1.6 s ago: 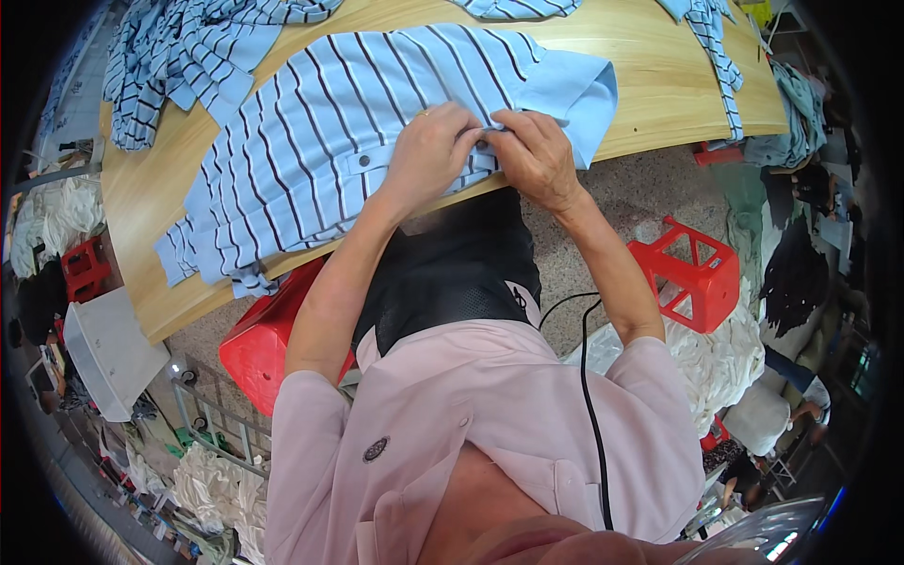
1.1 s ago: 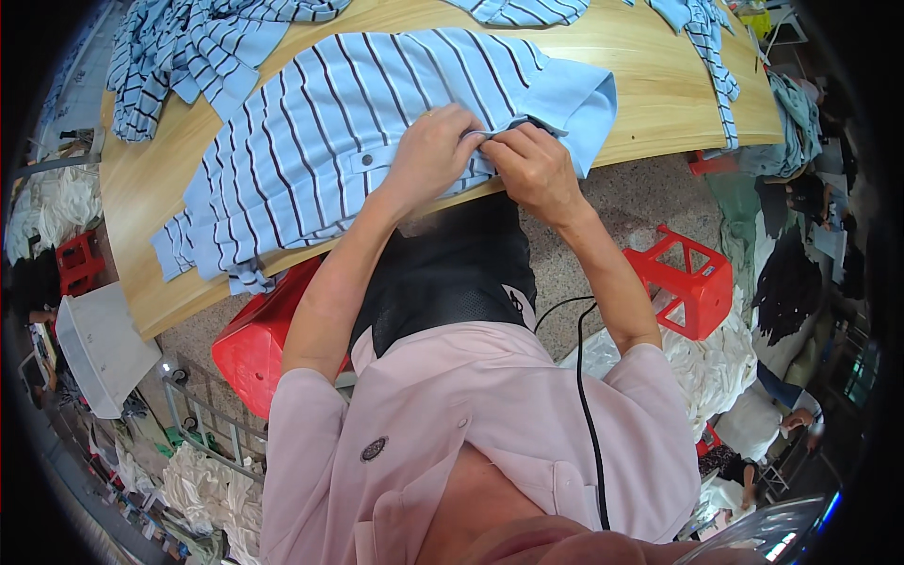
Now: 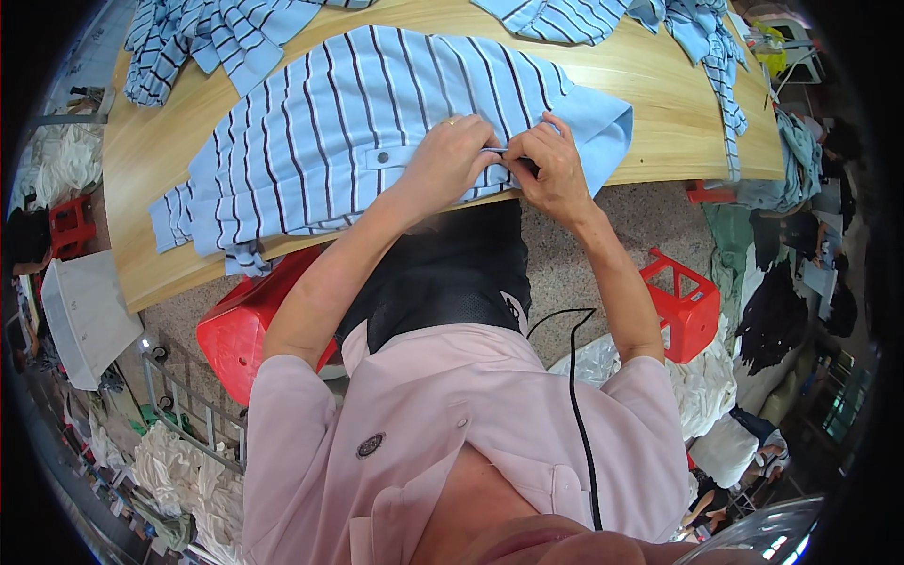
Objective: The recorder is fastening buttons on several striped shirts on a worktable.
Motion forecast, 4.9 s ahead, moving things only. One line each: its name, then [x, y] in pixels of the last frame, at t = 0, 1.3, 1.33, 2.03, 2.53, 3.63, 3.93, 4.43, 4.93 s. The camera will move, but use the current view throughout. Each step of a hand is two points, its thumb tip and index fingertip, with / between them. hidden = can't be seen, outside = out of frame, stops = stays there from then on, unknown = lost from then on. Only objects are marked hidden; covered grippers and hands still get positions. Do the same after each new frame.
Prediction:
light blue striped collared shirt: [379, 130] [406, 123] [406, 122] [401, 121] [398, 122] [381, 134] [384, 132] [387, 131] [369, 124]
left hand: [495, 158]/[488, 147] [510, 161]/[508, 156] [515, 157]/[506, 157] [524, 141]/[520, 133] [524, 140]/[520, 133] [526, 141]/[529, 137] [513, 159]/[529, 142] [489, 200]/[504, 158] [419, 205]/[398, 151]
right hand: [513, 161]/[516, 160] [538, 182]/[536, 170] [537, 182]/[534, 168] [538, 174]/[537, 161] [542, 165]/[543, 153] [536, 149]/[542, 148] [538, 148]/[547, 142] [531, 151]/[553, 127] [542, 178]/[561, 142]

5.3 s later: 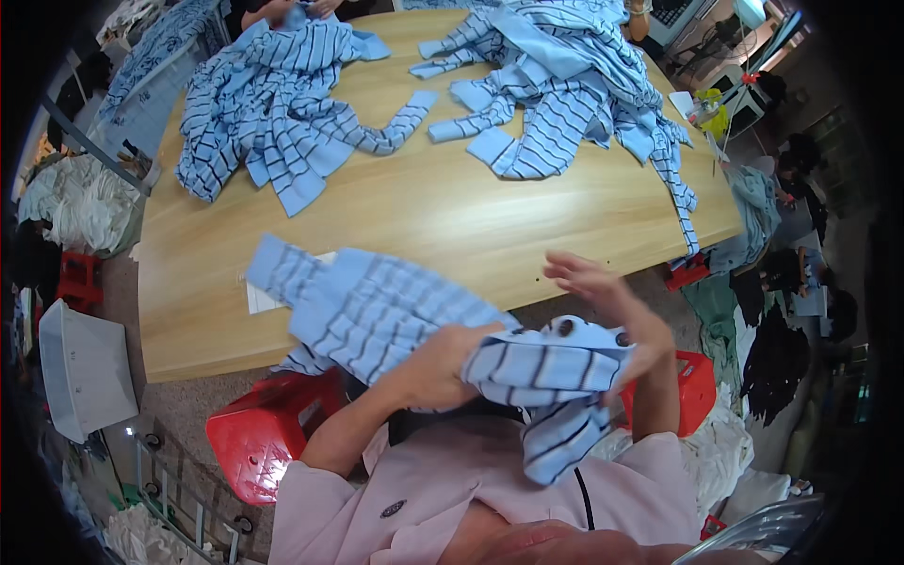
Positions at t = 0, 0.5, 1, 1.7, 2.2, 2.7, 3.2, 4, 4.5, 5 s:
light blue striped collared shirt: [438, 332] [495, 307] hidden hidden hidden hidden hidden hidden hidden hidden
light blue striped collared shirt: hidden hidden [571, 44] [573, 45] [499, 233] [466, 281] [479, 280] [453, 268] [443, 266] [453, 269]
left hand: [495, 385]/[507, 348] [406, 342]/[394, 274] [397, 318]/[378, 284] [400, 327]/[379, 286] [331, 304]/[339, 288] [359, 269]/[318, 242] [349, 264]/[372, 262] [284, 250]/[299, 243] [269, 237]/[266, 229] [312, 270]/[299, 274]
right hand: [599, 395]/[564, 277] [533, 277]/[499, 262] [545, 87]/[562, 51] [629, 36]/[630, 43] [378, 345]/[355, 288] [528, 316]/[497, 297] [607, 260]/[601, 241] [533, 206]/[548, 184] [527, 177]/[539, 174] [543, 182]/[556, 172]

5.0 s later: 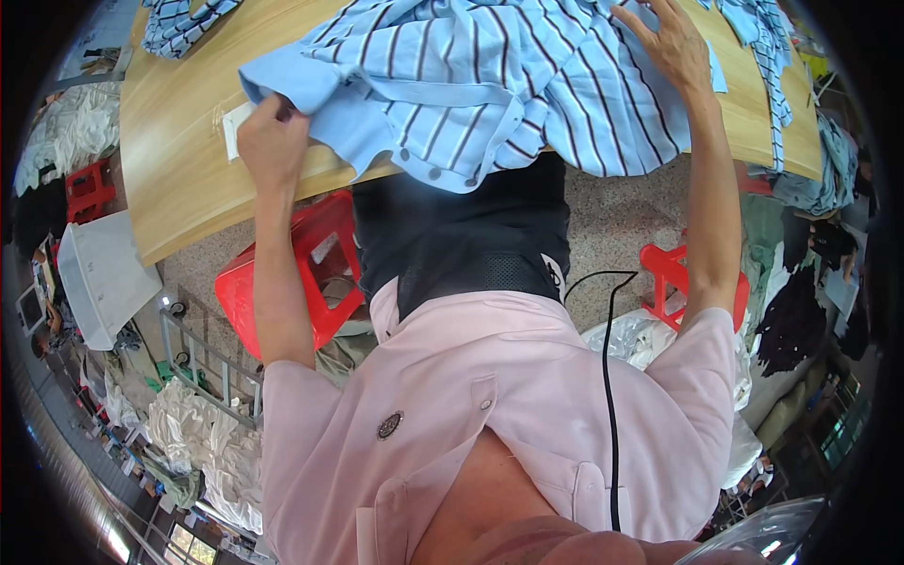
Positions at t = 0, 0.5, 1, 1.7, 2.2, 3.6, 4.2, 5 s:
light blue striped collared shirt: [494, 88] [515, 72] [503, 59] [424, 101] [486, 117] [699, 338] [755, 305] [723, 295]
left hand: [305, 94]/[291, 101] [466, 82]/[454, 73] [462, 100]/[475, 77] [451, 128]/[439, 63] [450, 74]/[527, 115] [725, 320]/[721, 358] [612, 161]/[609, 165] [815, 311]/[793, 289]
right hand: [626, 11]/[643, 7] [645, 15]/[647, 16] [378, 162]/[362, 130] [496, 161]/[511, 143] [678, 42]/[659, 35] [667, 319]/[683, 290] [821, 324]/[821, 342] [764, 320]/[822, 268]

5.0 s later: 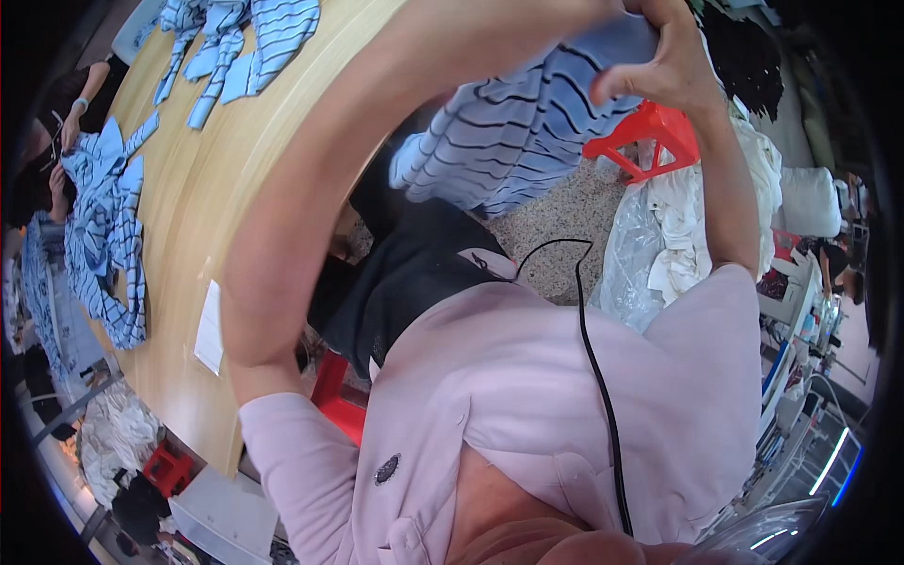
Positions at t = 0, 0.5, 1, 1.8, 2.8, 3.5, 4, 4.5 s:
light blue striped collared shirt: [516, 127] [610, 86] [599, 100] [494, 108] [517, 187] [509, 228] [498, 111] [539, 105]
left hand: [604, 1]/[571, 24] [513, 157]/[513, 116] [525, 252]/[500, 183] [403, 217]/[404, 214] [413, 236]/[406, 229] [477, 194]/[485, 168] [413, 187]/[418, 187] [473, 214]/[451, 204]

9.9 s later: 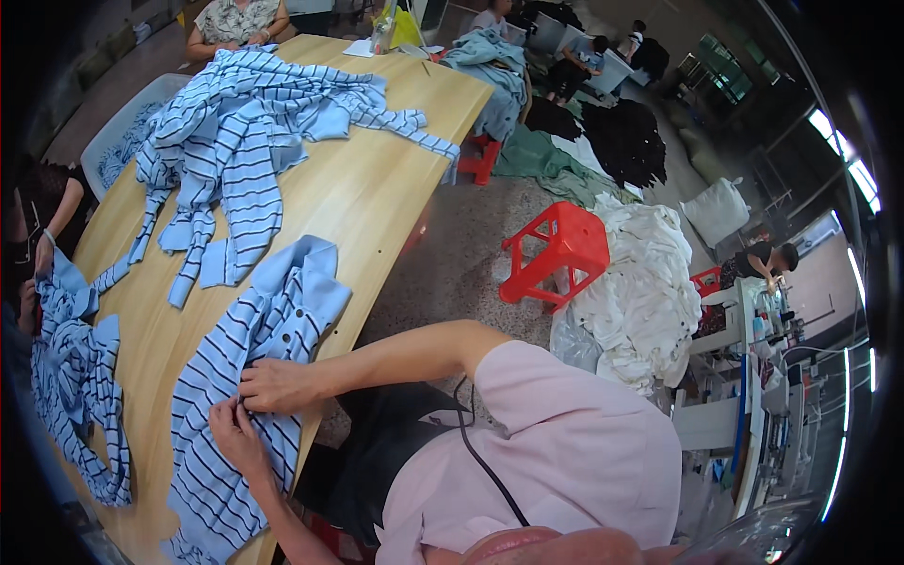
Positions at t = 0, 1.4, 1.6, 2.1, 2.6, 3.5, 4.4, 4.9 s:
light blue striped collared shirt: [247, 388] [242, 398] [243, 400] [244, 398] [238, 405] [236, 416] [245, 414] [247, 415]
left hand: [237, 408]/[235, 403] [240, 410]/[238, 411] [241, 412]/[240, 414] [252, 422]/[247, 417] [256, 417]/[250, 412] [257, 410]/[254, 406] [272, 425]/[259, 412] [274, 407]/[262, 406]
right hand: [262, 410]/[260, 404] [261, 412]/[259, 408] [260, 417]/[259, 412] [269, 417]/[267, 413] [271, 416]/[267, 411] [273, 398]/[273, 398] [279, 379]/[274, 369] [293, 375]/[281, 372]

